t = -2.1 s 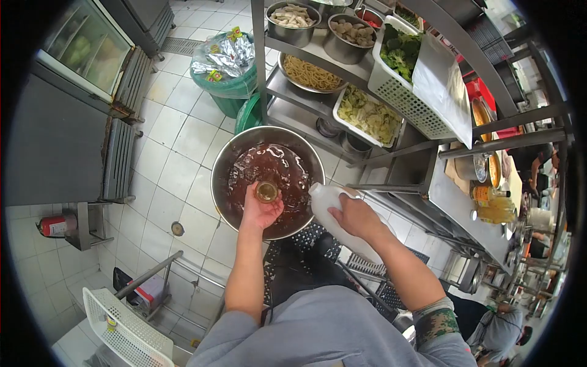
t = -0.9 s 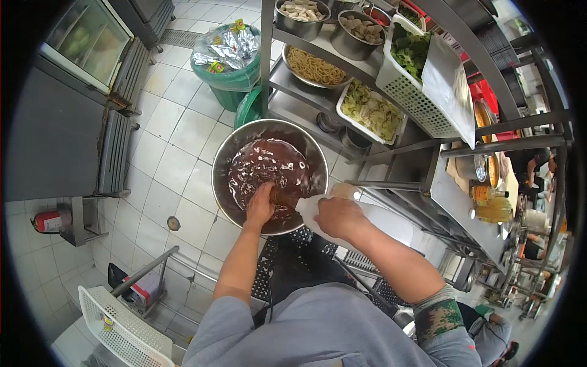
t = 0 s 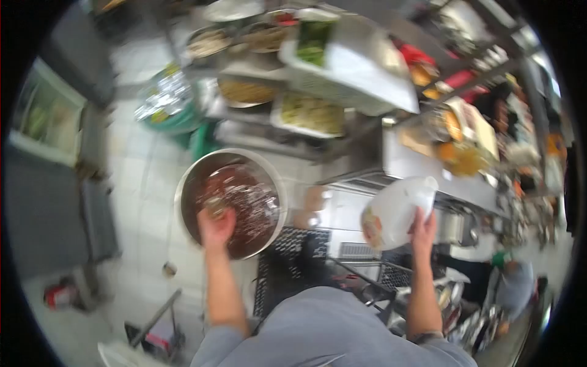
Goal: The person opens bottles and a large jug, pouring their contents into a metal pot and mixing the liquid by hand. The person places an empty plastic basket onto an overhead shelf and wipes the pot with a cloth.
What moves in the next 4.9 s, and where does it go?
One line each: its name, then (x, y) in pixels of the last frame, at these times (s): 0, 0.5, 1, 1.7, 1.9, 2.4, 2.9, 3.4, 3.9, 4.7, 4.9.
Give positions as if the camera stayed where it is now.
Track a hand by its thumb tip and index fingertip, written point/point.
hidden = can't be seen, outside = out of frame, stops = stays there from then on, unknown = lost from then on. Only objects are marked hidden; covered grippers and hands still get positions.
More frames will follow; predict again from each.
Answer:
large white plastic jug: (396, 214) (455, 181) (456, 164) (456, 164) (456, 164) (456, 164) (456, 164) hidden hidden hidden hidden
glass sauce bottle: (216, 207) (222, 213) (222, 228) (328, 212) (447, 190) (481, 184) hidden hidden hidden hidden hidden
glass sauce bottle with label: outside outside outside outside outside outside outside outside (134, 366) (70, 355) (68, 325)
empty white plastic basket: (124, 357) (124, 357) (124, 357) (124, 357) (124, 357) (124, 357) (124, 357) (124, 357) (124, 357) (48, 246) (47, 159)
yellow-green bottle cap with seal: hidden hidden hidden hidden hidden hidden outside outside outside hidden (54, 319)
left hand: (206, 206)/(215, 204) (214, 206)/(225, 202) (211, 217)/(221, 218) (352, 233)/(327, 200) (439, 217)/(440, 171) (289, 169)/(270, 142) (145, 357)/(124, 362) outside (125, 366)/(129, 363) unknown
right hand: (420, 208)/(416, 208) (478, 177)/(473, 179) (477, 173)/(476, 177) (327, 238)/(338, 196) (439, 211)/(450, 181) (476, 184)/(483, 186) (442, 171)/(442, 165) (365, 234)/(365, 229) outside (93, 234)/(88, 232) (87, 165)/(83, 160)

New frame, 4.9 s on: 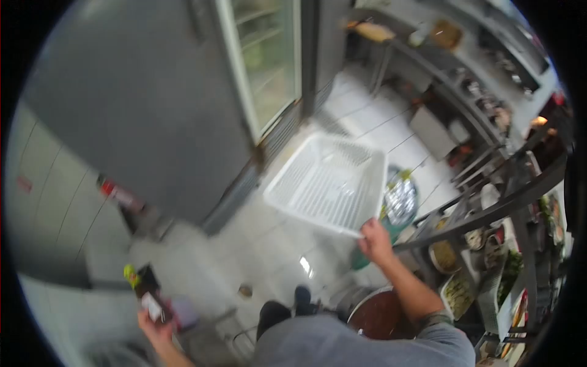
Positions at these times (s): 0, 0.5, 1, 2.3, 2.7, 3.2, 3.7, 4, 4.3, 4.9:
glass sauce bottle with label: (151, 301) (250, 134) (302, 73) (364, 36) (372, 33) (367, 31) (359, 41) (336, 53) (312, 95) (286, 157)
empty white plastic basket: (328, 183) (395, 78) (436, 18) (460, 0) stops
yellow-green bottle cap with seal: (130, 272) (256, 97) (312, 47) (368, 24) (371, 18) (367, 13) (365, 21) (332, 38) (320, 66) (265, 201)
left hand: (144, 307)/(147, 291) (240, 133)/(250, 129) (297, 69)/(303, 71) (365, 35)/(366, 38) (377, 33)/(369, 31) (368, 22)/(358, 17) (352, 22)/(348, 23) (323, 35)/(322, 36) (292, 91)/(295, 90) (253, 172)/(263, 180)
right hand: (361, 240)/(364, 234) (415, 121)/(422, 121) (451, 49)/(455, 48) (473, 3)/(475, 1) (431, 4)/(433, 0) (376, 39)/(362, 34) (363, 40)/(355, 51) (342, 61)/(329, 65) (326, 101)/(308, 101) (292, 157)/(280, 186)

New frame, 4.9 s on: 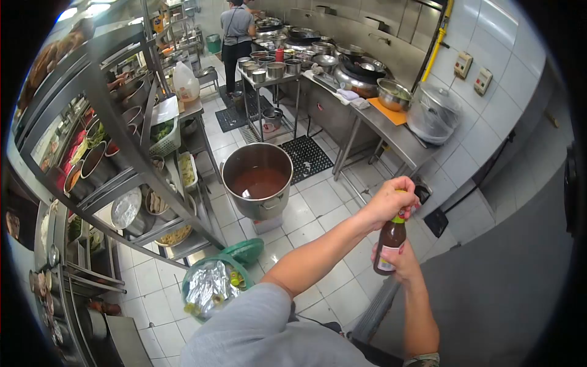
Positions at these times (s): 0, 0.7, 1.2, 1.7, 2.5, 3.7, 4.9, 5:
glass sauce bottle with label: (390, 245) (318, 119) (267, 132) (267, 172) (270, 181) (267, 174) stops
yellow-green bottle cap with seal: (401, 195) (286, 117) (245, 96) (228, 192) hidden hidden hidden hidden
left hand: (418, 198)/(410, 195) (311, 91)/(301, 88) (240, 83)/(237, 90) (215, 196)/(221, 189) (219, 275)/(206, 285) (218, 264)/(206, 275) (257, 174)/(261, 172) (255, 173)/(260, 172)
right hand: (382, 251)/(385, 231) (310, 125)/(317, 119) (267, 142)/(266, 138) (269, 174)/(267, 171) (269, 184)/(267, 178) (263, 176)/(266, 172) (248, 108)/(245, 110) (241, 96)/(239, 98)

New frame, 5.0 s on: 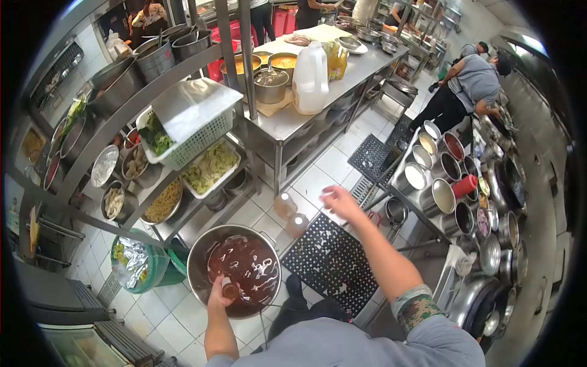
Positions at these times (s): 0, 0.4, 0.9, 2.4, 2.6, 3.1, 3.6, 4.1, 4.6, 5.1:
large white plastic jug: (310, 79) (310, 79) (309, 92) (275, 233) (273, 233) (269, 234) (274, 234) (275, 223) (271, 220) (265, 227)
glass sauce bottle with label: (229, 289) (236, 284) (240, 278) (250, 272) (251, 272) (250, 272) (241, 280) (233, 276) (235, 274) (247, 273)
left hand: (222, 273)/(231, 277) (222, 272)/(232, 272) (247, 274)/(233, 275) (251, 278)/(244, 272) (252, 276)/(243, 272) (250, 276)/(242, 272) (234, 278)/(233, 280) (229, 288)/(231, 278) (230, 283)/(231, 273) (246, 271)/(240, 268)
right hand: (319, 198)/(323, 192) (326, 82)/(337, 78) (315, 82)/(313, 80) (259, 255)/(257, 245) (257, 256)/(256, 246) (252, 260)/(252, 250) (255, 247)/(254, 237) (256, 231)/(253, 221) (252, 228)/(250, 218) (246, 241)/(245, 231)

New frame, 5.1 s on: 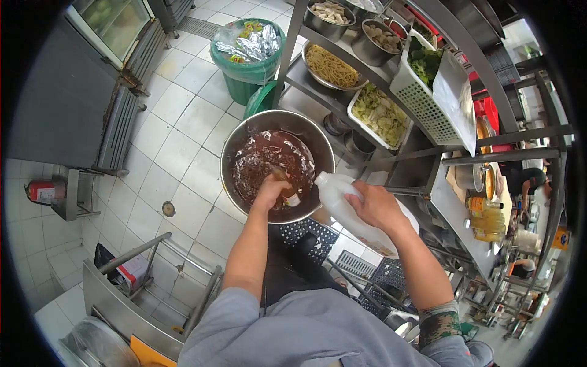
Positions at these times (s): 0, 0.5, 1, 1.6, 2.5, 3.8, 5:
large white plastic jug: (367, 214) (364, 216) (367, 214) (361, 205) (351, 182) (481, 217) (481, 215)
glass sauce bottle with label: (284, 186) (291, 185) (288, 185) (288, 183) (282, 174) (282, 154) (273, 172)
left hand: (288, 185)/(288, 176) (287, 188)/(290, 177) (281, 188)/(286, 178) (284, 186)/(287, 177) (288, 179)/(285, 167) (264, 156)/(279, 159) (254, 160)/(262, 168)
right hand: (350, 196)/(356, 190) (333, 203)/(342, 198) (331, 201)/(341, 199) (324, 191)/(331, 190) (302, 173)/(309, 169) (493, 224)/(492, 226) (480, 251)/(483, 255)

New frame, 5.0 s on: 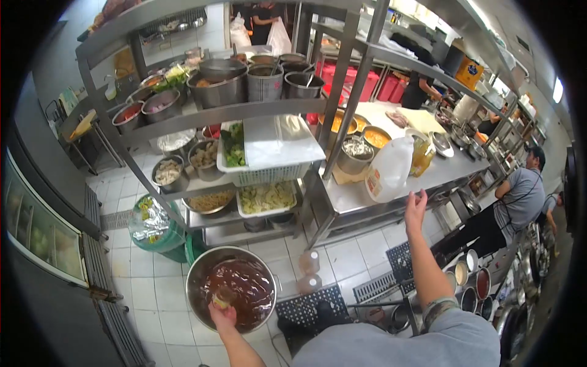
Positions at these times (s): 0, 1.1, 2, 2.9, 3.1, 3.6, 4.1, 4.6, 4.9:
glass sauce bottle with label: (223, 298) (448, 165) (433, 154) (433, 154) (433, 154) (433, 154) (433, 154) hidden hidden
white jug cap: (396, 181) (396, 181) (399, 180) hidden hidden hidden (409, 134) stops
left hand: (208, 299)/(218, 300) (416, 168)/(407, 155) (397, 164)/(389, 153) (394, 167)/(385, 154) (394, 167)/(383, 154) (400, 163)/(391, 153) (404, 163)/(390, 154) (400, 158)/(393, 149) (401, 160)/(390, 147)
right hand: (412, 193)/(420, 190) (438, 170)/(448, 165) (398, 181)/(400, 174) (407, 139)/(409, 137) (402, 134)/(406, 135) (413, 137)/(409, 129) (405, 105)/(400, 103) (401, 122)/(400, 120) (397, 97)/(396, 99)

